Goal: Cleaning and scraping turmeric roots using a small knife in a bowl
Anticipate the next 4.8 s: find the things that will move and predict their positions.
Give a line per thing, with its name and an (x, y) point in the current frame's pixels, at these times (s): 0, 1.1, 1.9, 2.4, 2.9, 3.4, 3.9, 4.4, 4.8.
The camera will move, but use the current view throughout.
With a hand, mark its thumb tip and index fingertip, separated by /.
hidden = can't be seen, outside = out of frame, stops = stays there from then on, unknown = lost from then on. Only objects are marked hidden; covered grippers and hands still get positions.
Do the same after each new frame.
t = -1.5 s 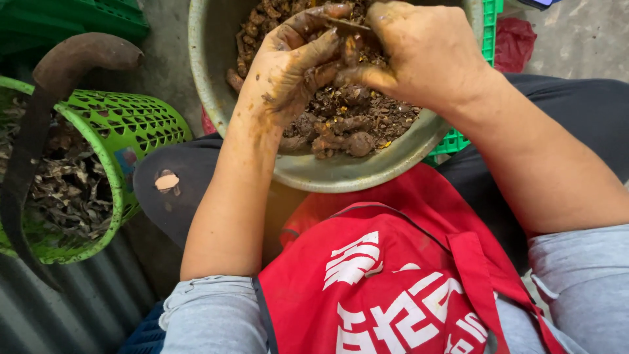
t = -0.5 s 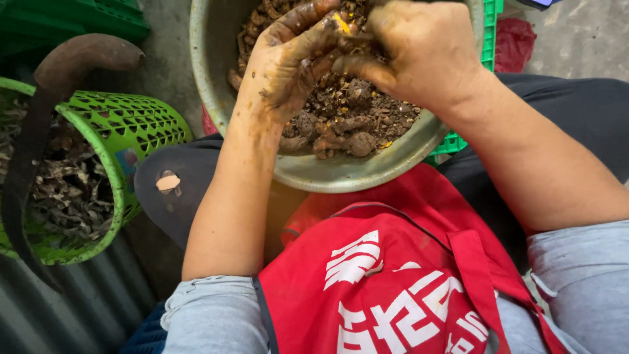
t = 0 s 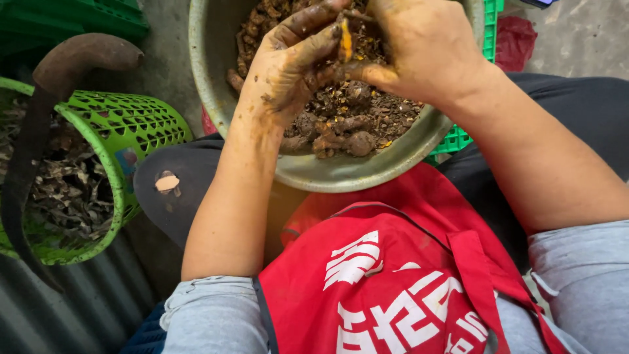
small knife with wooden handle: (362, 18) (360, 28) (358, 46) (360, 28) (365, 19) (354, 15) (354, 18) (358, 30) (362, 39)
small turmeric root: (346, 39) (350, 43) (345, 31) (348, 41) (346, 26) (336, 18) (347, 43) (349, 51) (350, 51)
left hand: (335, 34)/(340, 6) (340, 36)/(348, 8) (337, 24)/(342, 6) (337, 30)/(340, 8) (333, 27)/(327, 6) (320, 16)/(320, 7) (334, 28)/(335, 12) (341, 37)/(353, 18) (343, 30)/(354, 16)
right hand: (355, 64)/(379, 27) (352, 68)/(382, 35) (349, 61)/(381, 46) (346, 63)/(388, 38) (360, 59)/(381, 31) (361, 32)/(354, 19) (339, 73)/(351, 8) (341, 87)/(364, 21) (341, 80)/(369, 34)

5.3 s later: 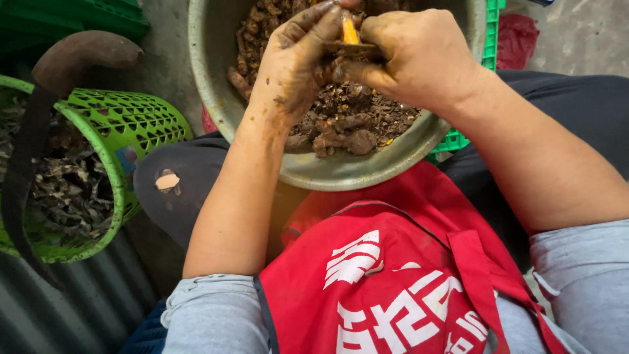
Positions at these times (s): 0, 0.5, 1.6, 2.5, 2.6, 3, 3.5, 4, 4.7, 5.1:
small knife with wooden handle: (358, 49) (357, 40) (353, 53) (359, 43) (360, 44) (353, 60) (362, 44) (349, 15) stops
small turmeric root: (350, 34) (346, 45) (347, 42) (350, 51) (351, 54) (349, 47) (351, 48) (331, 17) (329, 30) (329, 26)
left hand: (339, 16)/(353, 7) (340, 28)/(350, 6) (339, 28)/(338, 10) (343, 30)/(350, 9) (344, 31)/(353, 10) (343, 29)/(351, 10) (343, 27)/(351, 7) (330, 20)/(331, 5) (342, 36)/(334, 6) (337, 28)/(326, 3)
right hand: (342, 68)/(376, 50) (347, 69)/(380, 44) (338, 72)/(373, 52) (348, 81)/(381, 45) (345, 84)/(379, 44) (345, 75)/(367, 53) (342, 76)/(372, 41) (361, 29)/(355, 4) (348, 34)/(338, 12) (347, 33)/(337, 15)

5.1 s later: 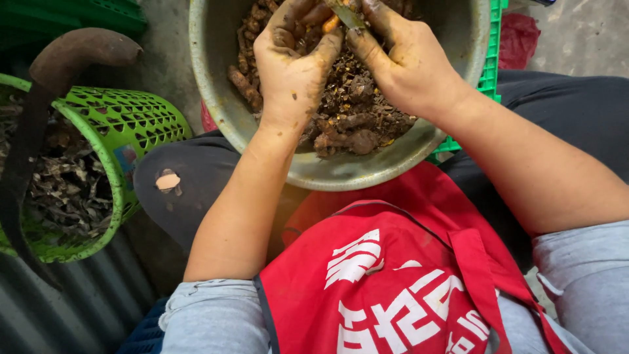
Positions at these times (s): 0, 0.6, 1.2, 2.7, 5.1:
small turmeric root: (331, 24) (334, 23) (337, 24) (335, 24) (345, 21)
left hand: (340, 26)/(329, 1) (343, 26)/outside (348, 31)/(328, 5) (348, 31)/(335, 17) (349, 33)/(337, 13)

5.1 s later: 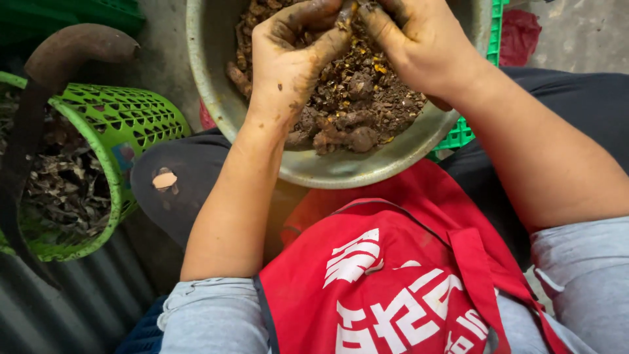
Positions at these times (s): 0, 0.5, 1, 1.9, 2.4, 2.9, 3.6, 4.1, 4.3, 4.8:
small knife with wooden handle: hidden (357, 9) (357, 8) (344, 18) (346, 12) (360, 8) (351, 13) (384, 63) (353, 11) (354, 12)
left hand: (348, 29)/(336, 9) (342, 24)/(332, 5) (341, 23)/(330, 5) (341, 24)/(332, 9) (337, 23)/(324, 9) (341, 17)/(333, 5) (341, 20)/(326, 6) (343, 20)/(332, 4) (341, 22)/(325, 4) (344, 27)/(327, 5)

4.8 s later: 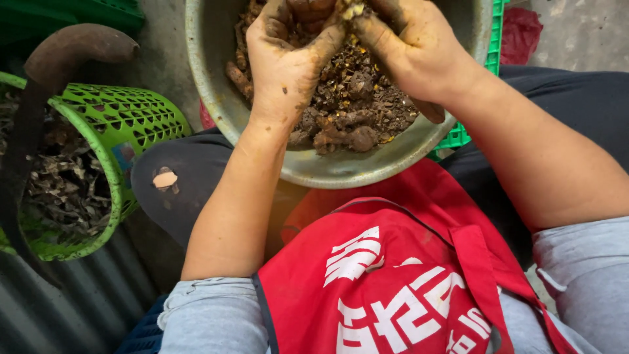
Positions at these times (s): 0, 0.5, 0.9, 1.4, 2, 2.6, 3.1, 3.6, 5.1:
small knife with wooden handle: (354, 10) (385, 63) (396, 68) (347, 27) (334, 26) (351, 8) (335, 23) (340, 17) (346, 19)
small turmeric root: (339, 12) (343, 12) (346, 7) (321, 18) (328, 34) (335, 29) (338, 13) (343, 15) (333, 20)
left hand: (344, 26)/(327, 3) (346, 25)/(332, 8) (336, 3)/outside outside (319, 13)/(328, 5) (326, 12)/(333, 7) (341, 32)/(338, 8) (345, 37)/(343, 14) (343, 36)/(330, 14)
right hand: (355, 15)/(347, 18) (363, 11)/(357, 20) (373, 3)/(363, 11) (354, 41)/(333, 11) (349, 46)/(337, 23) (356, 24)/(344, 19) (355, 42)/(346, 24) (358, 34)/(342, 18) (356, 33)/(343, 23)

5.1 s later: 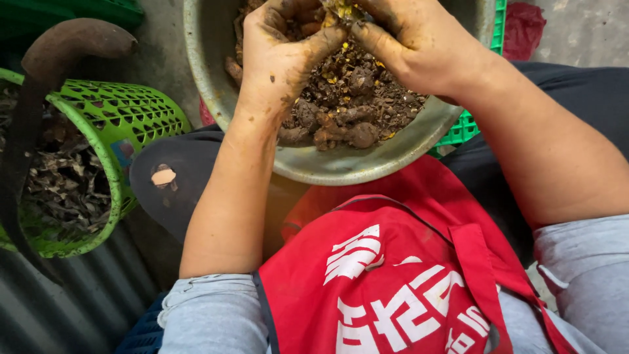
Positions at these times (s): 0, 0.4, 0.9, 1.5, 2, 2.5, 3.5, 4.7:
small knife with wooden handle: (346, 14) (342, 14) (342, 13) (346, 14) (343, 12) (346, 10) (351, 11) (391, 63)
left hand: (343, 31)/(330, 10) (346, 28)/(326, 4) (341, 29)/(322, 9) (339, 29)/(327, 4) (337, 23)/(319, 2) (337, 18)/outside (338, 16)/outside (346, 18)/(321, 1)
right hand: (356, 29)/(343, 18) (352, 27)/(332, 8) (355, 29)/(340, 14) (354, 28)/(343, 10) (351, 28)/(337, 5) (358, 29)/(354, 17) (354, 21)/(346, 17) (364, 10)/(353, 13)

